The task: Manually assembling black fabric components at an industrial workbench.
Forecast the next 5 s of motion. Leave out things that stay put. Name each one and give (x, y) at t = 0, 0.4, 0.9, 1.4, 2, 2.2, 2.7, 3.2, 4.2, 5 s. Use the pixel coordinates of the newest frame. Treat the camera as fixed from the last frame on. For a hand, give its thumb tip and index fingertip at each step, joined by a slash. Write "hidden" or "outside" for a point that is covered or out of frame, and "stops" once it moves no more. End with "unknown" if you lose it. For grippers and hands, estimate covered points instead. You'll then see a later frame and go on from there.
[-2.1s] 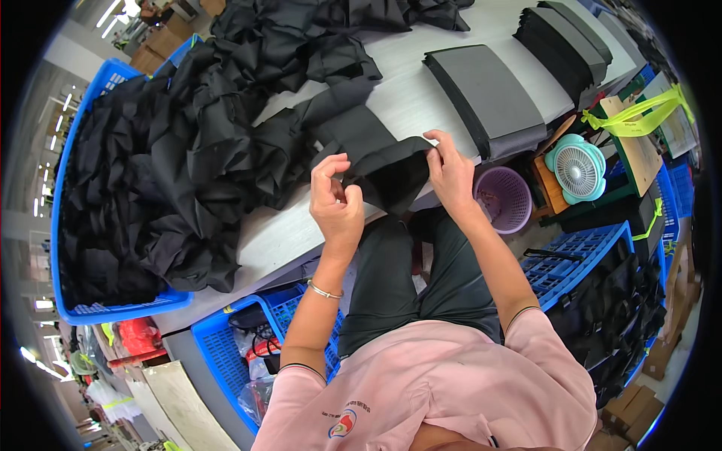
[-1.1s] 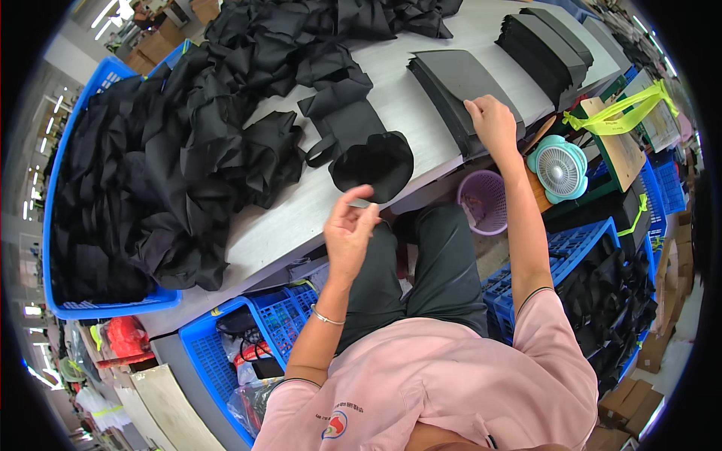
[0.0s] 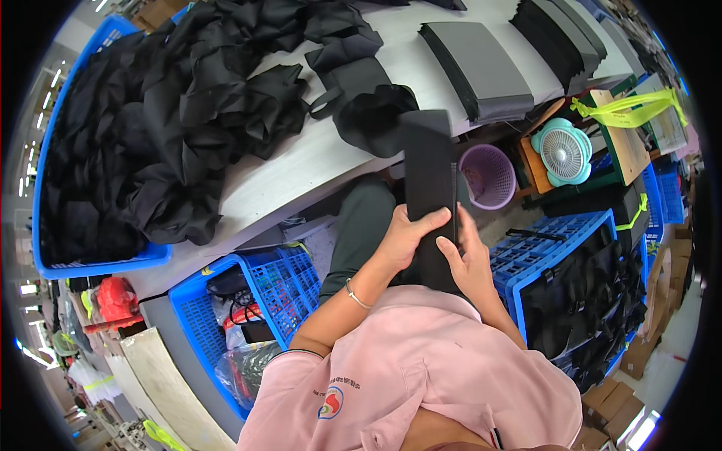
black fabric pouch with strap: (361, 92) (360, 85) (390, 107) (408, 127) (400, 128) (397, 125) (380, 123) (366, 120) (385, 127) (388, 155)
gray stiffener sheet: (430, 197) (408, 167) hidden hidden hidden hidden hidden hidden hidden hidden
left hand: (444, 209)/(447, 201) (364, 142)/(359, 117) (408, 200)/(428, 169) (397, 200)/(379, 151) (390, 206)/(394, 165) (393, 205)/(391, 162) (351, 198)/(345, 175) (378, 194)/(382, 189) (369, 195)/(361, 176) (362, 135)/(361, 95)
right hand: (443, 238)/(454, 209) (431, 207)/(433, 176) (406, 154)/(403, 145) (432, 135)/(410, 131) (426, 142)/(409, 140) (424, 142)/(404, 139) (388, 156)/(378, 153) (364, 165)/(366, 169) (373, 192)/(376, 179) (416, 200)/(438, 174)

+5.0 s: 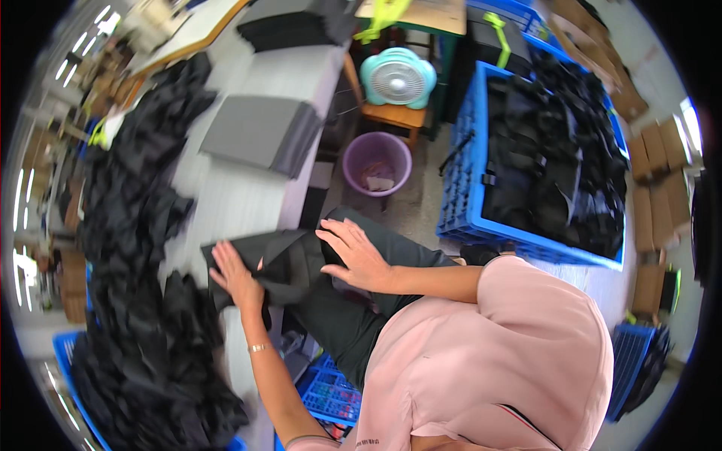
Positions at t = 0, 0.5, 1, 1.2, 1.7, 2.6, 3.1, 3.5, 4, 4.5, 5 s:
black fabric pouch with strap: (276, 266) (316, 252) (571, 109) hidden hidden hidden hidden hidden hidden hidden hidden
black fabric pouch with strap: (164, 214) (164, 214) (164, 214) (164, 214) (164, 214) (236, 245) (223, 250) (273, 273) (347, 276) (351, 248) (322, 304)
left hand: (257, 263)/(225, 242) (234, 275)/(212, 263) (246, 278)/(229, 275) (246, 282)/(228, 280) (251, 283)/(232, 282) (230, 285)/(214, 282) (257, 259)/(255, 254) (338, 292)/(333, 286) (286, 292)/(283, 289) (398, 299)/(355, 302) (300, 320)/(305, 315)
right hand: (325, 271)/(316, 240) (367, 238)/(359, 229) (573, 140)/(568, 135) (497, 150)/(495, 145) (207, 226)/(194, 221) (281, 257)/(278, 260) (277, 264)/(276, 263) (246, 262)/(237, 255) (288, 259)/(274, 244) (325, 236)/(309, 229) (326, 300)/(315, 300)

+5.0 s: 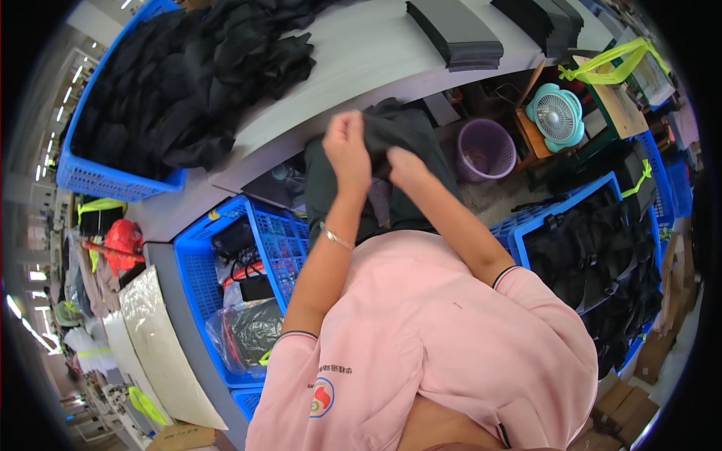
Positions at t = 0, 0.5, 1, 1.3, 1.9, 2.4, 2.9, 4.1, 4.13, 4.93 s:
black fabric pouch with strap: (389, 133) (339, 137) (370, 123) (390, 136) (374, 130) (352, 148) (365, 134) (347, 96) (350, 92) (356, 62)
left hand: (372, 114)/(376, 119) (300, 91)/(305, 96) (345, 87)/(345, 91) (357, 100)/(376, 102) (388, 88)/(391, 79) (362, 83)/(353, 86) (368, 107)/(369, 89) (355, 117)/(357, 107) (356, 118)/(358, 108) (350, 81)/(355, 78)
right hand: (391, 138)/(382, 133) (401, 167)/(416, 135) (406, 117)/(401, 115) (399, 85)/(388, 96) (363, 163)/(361, 167) (386, 109)/(391, 112) (391, 71)/(384, 73) (403, 72)/(409, 72) (401, 58)/(404, 61) (365, 97)/(365, 87)

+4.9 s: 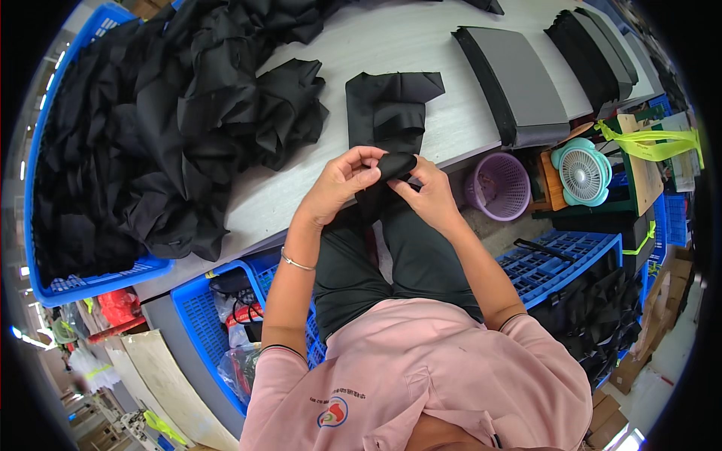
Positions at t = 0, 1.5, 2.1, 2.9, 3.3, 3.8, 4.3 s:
black fabric pouch with strap: (386, 130) (381, 111) (378, 98) (378, 98) (378, 98) (385, 85) (428, 139)
gray stiffener sheet: (519, 76) (519, 76) (520, 75) (449, 237) (431, 223) (429, 199) hidden
left hand: (379, 171)/(383, 154) (373, 123)/(373, 108) (391, 138)/(368, 114) (437, 225)/(466, 204) (440, 223)/(443, 210) (362, 138)/(373, 108) (418, 241)/(433, 210)
right hand: (394, 182)/(394, 167) (419, 146)/(436, 141) (516, 92)/(522, 91) (463, 271)/(461, 277) (455, 257)/(461, 229) (446, 222)/(448, 188) (427, 186)/(429, 168)

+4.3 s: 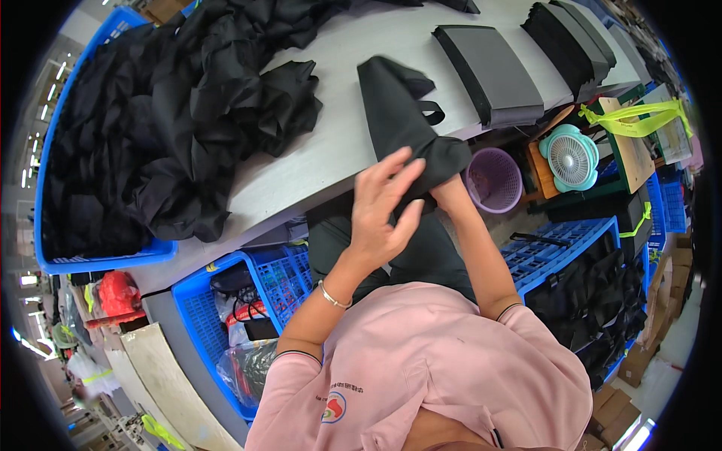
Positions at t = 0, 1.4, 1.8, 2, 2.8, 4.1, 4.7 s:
black fabric pouch with strap: (408, 126) (406, 141) (407, 142) (407, 136) (396, 102) (376, 119) (385, 135)
left hand: (401, 207)/(409, 174) (400, 207)/(388, 168) (399, 209)/(386, 168) (399, 217)/(378, 172) (395, 185)/(405, 184) (364, 167)/(371, 142) (345, 177)/(338, 166)
right hand: (410, 168)/(411, 153) (424, 158)/(408, 149) (425, 159)/(408, 150) (424, 155)/(411, 146) (388, 177)/(386, 152) (370, 192)/(369, 170) (374, 208)/(377, 192)

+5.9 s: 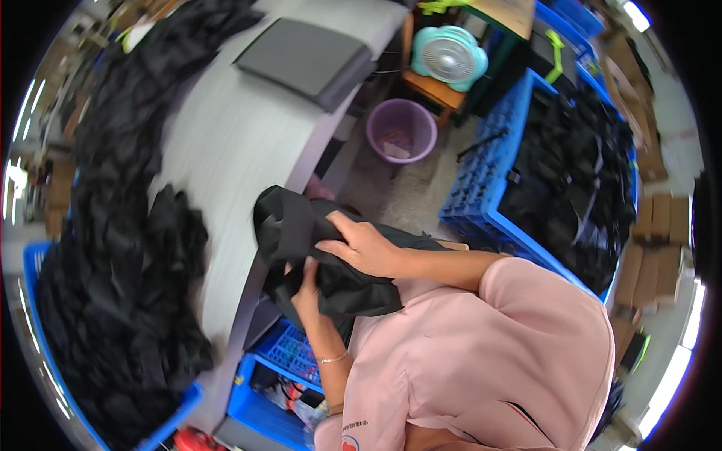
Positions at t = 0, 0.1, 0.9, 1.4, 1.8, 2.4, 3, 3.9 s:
black fabric pouch with strap: (316, 257) (323, 248) (563, 197) hidden hidden hidden hidden hidden
black fabric pouch: hidden hidden hidden hidden hidden (113, 245) (255, 175) (252, 142)
left hand: (311, 257)/(301, 246) (305, 261)/(296, 247) (439, 277)/(441, 226) outside (311, 439)/(331, 443) (115, 254)/(107, 257) (248, 227)/(250, 223) (259, 186)/(245, 165)
right hand: (322, 247)/(323, 226) (329, 229)/(335, 217) (553, 181)/(572, 167) (525, 201)/(526, 199) (516, 161)/(520, 153) (423, 203)/(415, 187) (307, 210)/(297, 170) (290, 184)/(274, 168)

